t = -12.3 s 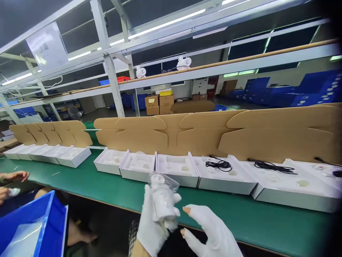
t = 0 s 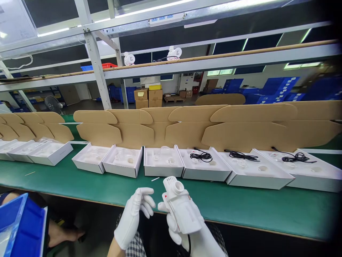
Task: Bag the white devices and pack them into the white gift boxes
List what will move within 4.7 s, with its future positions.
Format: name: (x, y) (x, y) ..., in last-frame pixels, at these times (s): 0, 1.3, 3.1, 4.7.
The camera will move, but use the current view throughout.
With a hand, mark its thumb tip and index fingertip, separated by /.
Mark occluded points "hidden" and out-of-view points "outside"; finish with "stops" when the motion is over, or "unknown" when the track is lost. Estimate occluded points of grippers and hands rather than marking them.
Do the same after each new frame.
white device with black cord: (181, 206) (185, 181) (187, 179) (167, 189)
clear plastic bag: (163, 156) (174, 156) (184, 172) (165, 183)
left hand: (139, 187)/(153, 192) (171, 156)/(171, 157) (186, 209)/(185, 212) (171, 190)/(178, 188)
right hand: (186, 195)/(165, 200) (185, 183)/(190, 175) (189, 191)/(187, 174) (190, 217)/(179, 210)

